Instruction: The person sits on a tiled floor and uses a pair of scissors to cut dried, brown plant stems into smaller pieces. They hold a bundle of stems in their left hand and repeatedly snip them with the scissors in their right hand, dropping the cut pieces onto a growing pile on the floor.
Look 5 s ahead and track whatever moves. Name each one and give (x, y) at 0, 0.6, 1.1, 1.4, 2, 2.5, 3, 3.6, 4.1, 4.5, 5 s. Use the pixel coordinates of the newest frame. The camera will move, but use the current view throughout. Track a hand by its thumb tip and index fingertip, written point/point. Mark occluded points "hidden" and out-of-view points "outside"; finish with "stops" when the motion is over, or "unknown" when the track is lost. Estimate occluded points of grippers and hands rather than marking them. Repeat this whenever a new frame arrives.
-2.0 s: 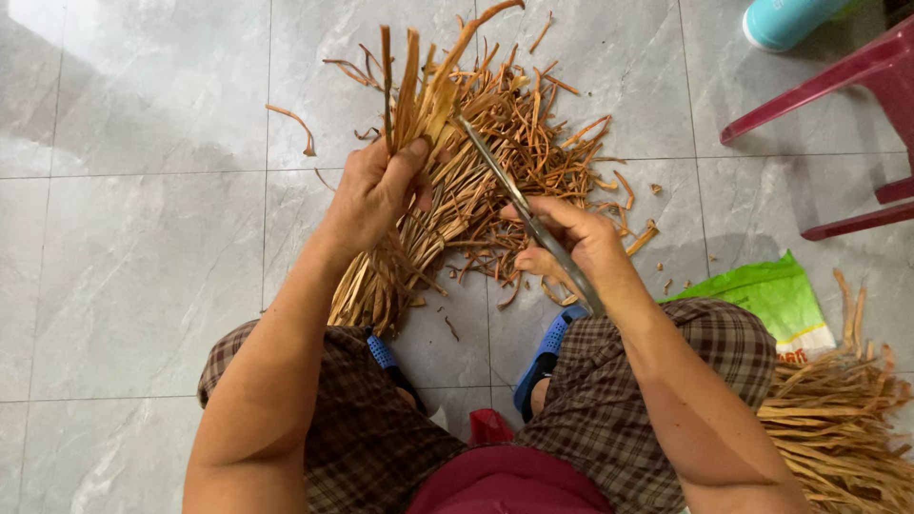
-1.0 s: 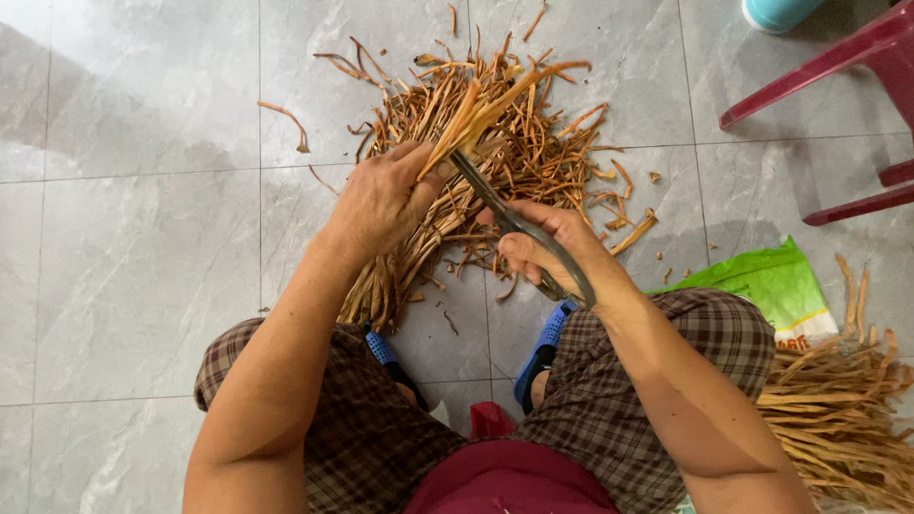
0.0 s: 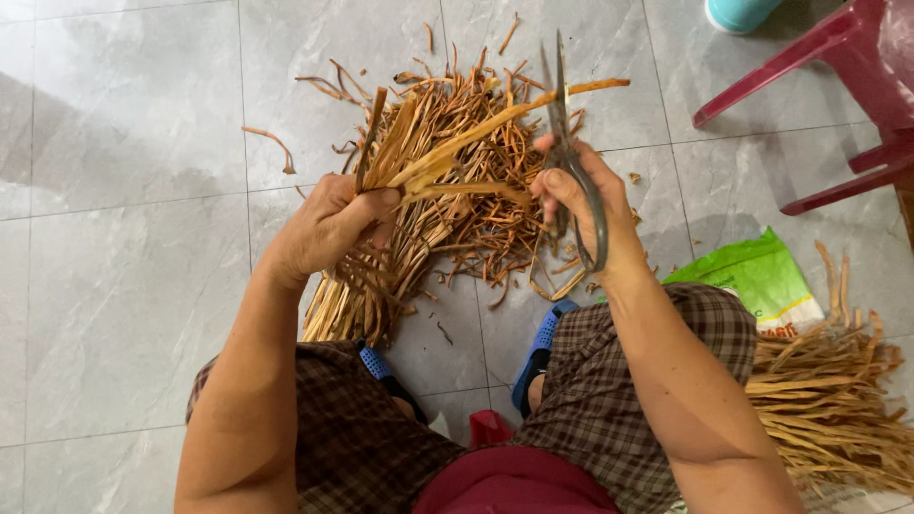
large dark metal scissors: (564, 150) (592, 145) (492, 185) (540, 157) (526, 174) (509, 169) (572, 158) (578, 149) (606, 143) (611, 142) (516, 187)
thin bundle of dried stems: (368, 200) (347, 175) (321, 176) (326, 173) (310, 169) (339, 184) (344, 185) (335, 177) (326, 177) (323, 174) (376, 154)
left hand: (391, 191)/(383, 234) (359, 159)/(375, 202) (322, 147)/(384, 144) (328, 145)/(386, 148) (305, 131)/(368, 130) (339, 149)/(403, 156) (349, 156)/(403, 167) (339, 155)/(389, 169) (334, 159)/(379, 165) (329, 156)/(377, 161) (353, 113)/(402, 137)
right hand: (546, 172)/(536, 148) (567, 167)/(563, 140) (495, 209)/(471, 193) (517, 176)/(517, 145) (518, 189)/(501, 177) (495, 189)/(485, 163) (533, 182)/(551, 138) (529, 190)/(578, 131) (553, 179)/(604, 121) (561, 168)/(589, 131) (481, 217)/(493, 170)

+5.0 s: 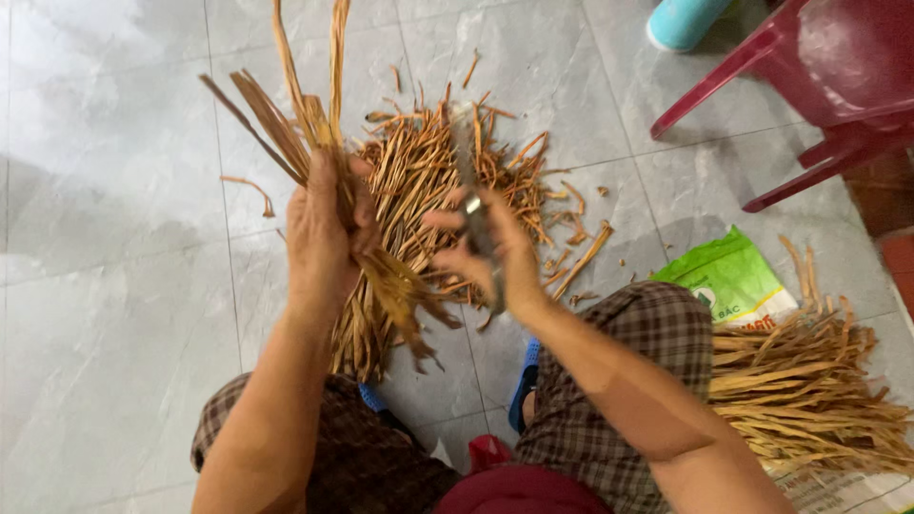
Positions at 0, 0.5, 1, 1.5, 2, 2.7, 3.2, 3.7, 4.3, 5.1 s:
large dark metal scissors: (474, 211) (445, 226) (632, 148) (498, 200) (423, 227) (691, 240) outside (706, 397) (712, 405) (794, 347)
thin bundle of dried stems: (340, 193) (377, 176) (558, 174) (311, 176) (361, 178) (612, 156) outside (767, 375) (756, 319) hidden
left hand: (315, 159)/(363, 175) (367, 171)/(377, 139) (489, 278)/(492, 251) (313, 141)/(325, 153) (378, 171)/(394, 178) (372, 156)/(390, 162) (327, 156)/(338, 160) (377, 157)/(386, 154) (325, 169)/(333, 177) (320, 272)/(322, 264)
right hand: (445, 241)/(452, 198) (419, 263)/(423, 221) (585, 141)/(596, 131) (473, 192)/(476, 189) (404, 268)/(420, 188) (658, 250)/(634, 255) outside (701, 377)/(694, 381) (702, 376)/(702, 381) (744, 282)/(743, 281)

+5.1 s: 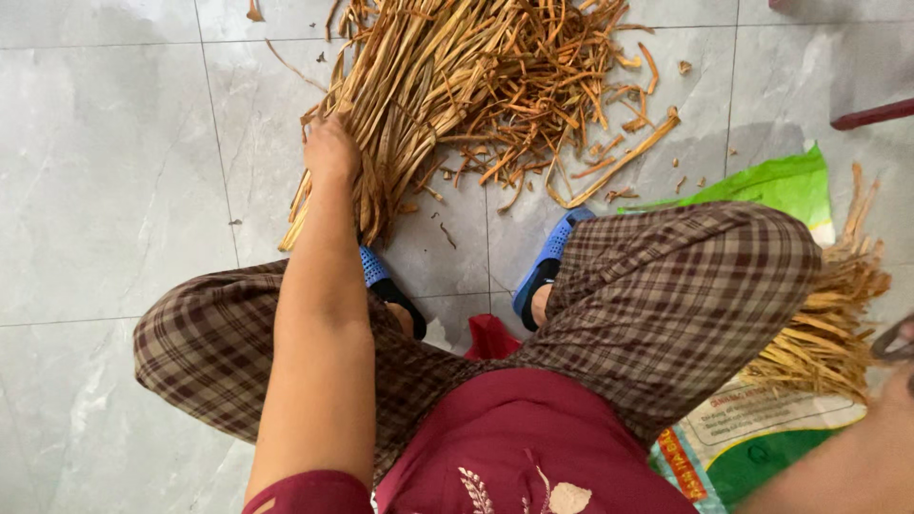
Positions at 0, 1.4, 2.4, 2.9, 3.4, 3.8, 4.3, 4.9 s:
large dark metal scissors: (894, 343) (642, 45) (640, 86) (595, 21) (678, 18) (651, 91) (656, 87) (622, 136)
thick bundle of dried stems: hidden (329, 70) outside (372, 31) (322, 33) outside outside (562, 64)
left hand: (339, 123)/(342, 112) (339, 76)/(326, 70) outside outside outside outside outside outside
right hand: (876, 258)/(868, 252) (651, 63)/(611, 48) (605, 120)/(611, 70) (527, 97)/outside (638, 56)/outside (612, 77)/(647, 48) (622, 71)/(619, 69) (634, 108)/(578, 86)

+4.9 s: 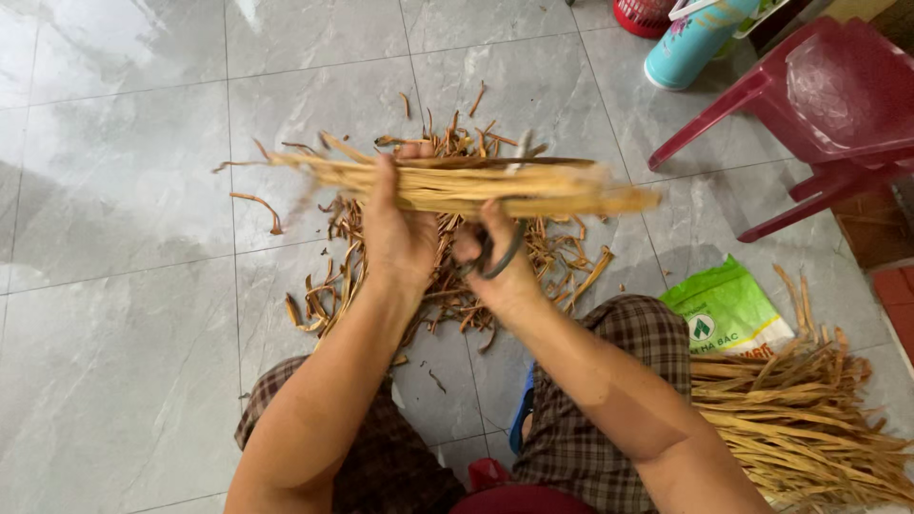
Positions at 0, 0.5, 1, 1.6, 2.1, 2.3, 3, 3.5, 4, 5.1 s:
large dark metal scissors: (503, 217) (560, 184) (533, 190) (619, 151) (512, 193) (514, 196) (615, 169) (577, 168) (665, 149) (526, 187)
thick bundle of dried stems: (457, 186) (525, 187) (506, 223) (416, 207) (444, 224) (447, 222) (438, 238) (452, 239) (423, 226) (479, 233)
left hand: (376, 161)/(399, 153) (464, 209)/(481, 210) (486, 252)/(473, 165) (444, 209)/(448, 195) (470, 244)/(471, 233) (470, 248)/(464, 246) (448, 268)/(443, 264) (458, 276)/(448, 266) (440, 247)/(439, 246) (483, 299)/(471, 316)
right hand: (497, 198)/(474, 198) (531, 169)/(543, 139) (496, 229)/(477, 193) (565, 147)/(596, 121) (485, 204)/(512, 157) (502, 209)/(509, 165) (551, 163)/(589, 139) (530, 181)/(551, 159) (611, 140)/(638, 127) (470, 227)/(473, 181)

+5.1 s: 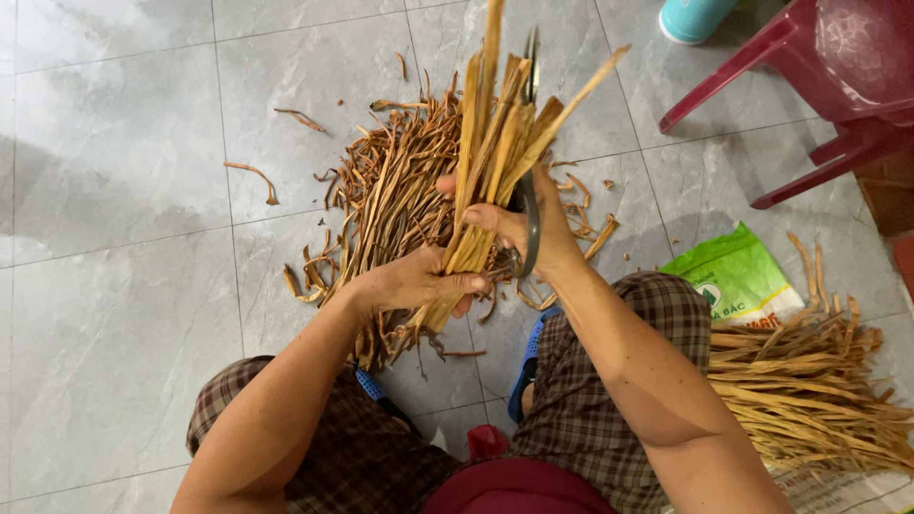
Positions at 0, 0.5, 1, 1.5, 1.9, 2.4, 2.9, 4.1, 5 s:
large dark metal scissors: (528, 164) (493, 179) (596, 126) (609, 123) (536, 159) (590, 130) (591, 132) (513, 194) (538, 155)
thick bundle of dried stems: (478, 214) (456, 208) (411, 234) (399, 235) (417, 238) (413, 236) (412, 244) (391, 227) (379, 224)
left hand: (482, 283)/(472, 300) (490, 252)/(480, 205) (430, 254)/(427, 260) (425, 257)/(449, 231) (447, 254)/(469, 240) (441, 251)/(448, 233) (440, 262)/(464, 239) (426, 221)/(422, 216) (396, 204)/(413, 205)
right hand: (467, 209)/(471, 157) (453, 222)/(478, 138) (550, 170)/(563, 92) (561, 154)/(567, 102) (502, 184)/(506, 137) (528, 164)/(550, 112) (540, 155)/(558, 90) (494, 247)/(492, 167) (507, 192)/(512, 142)

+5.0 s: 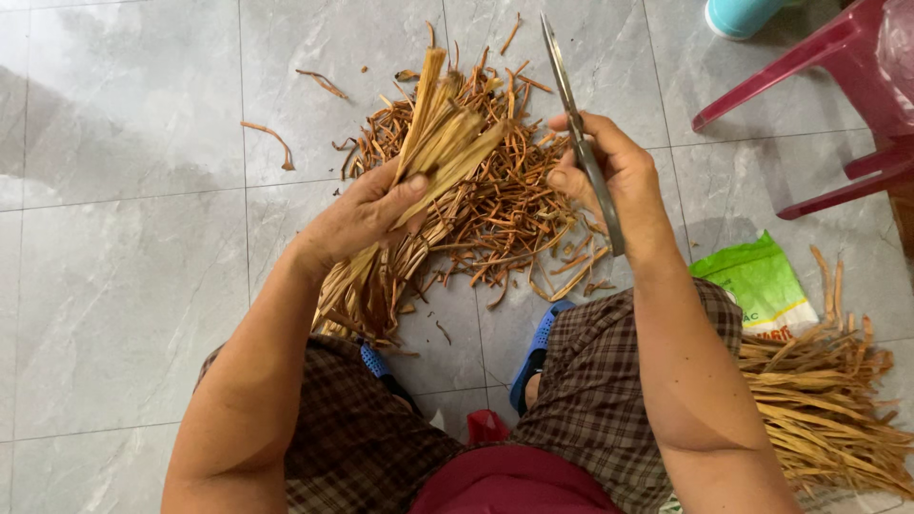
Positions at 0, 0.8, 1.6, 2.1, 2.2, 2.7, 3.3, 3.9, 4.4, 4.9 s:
large dark metal scissors: (580, 140) (552, 187) (544, 189) (588, 142) (573, 183) (551, 186) (542, 183) (535, 186) (538, 184) (525, 154)
thick bundle of dried stems: (404, 200) (410, 217) (414, 217) (423, 232) (424, 238) (414, 234) (392, 196) (404, 212) (407, 213) (443, 215)
left hand: (425, 181)/(441, 183) (437, 228)/(450, 211) (443, 217)/(443, 237) (452, 237)/(454, 250) (458, 265)/(463, 250) (456, 252)/(452, 240) (426, 175)/(447, 178) (444, 200)/(462, 202) (447, 202)/(460, 210) (480, 223)/(479, 202)
right hand: (542, 178)/(553, 124) (527, 235)/(524, 162) (519, 234)/(518, 166) (549, 195)/(560, 114) (537, 222)/(539, 133) (527, 232)/(526, 142) (522, 232)/(525, 152) (511, 230)/(517, 162) (511, 215)/(521, 161) (475, 204)/(506, 131)

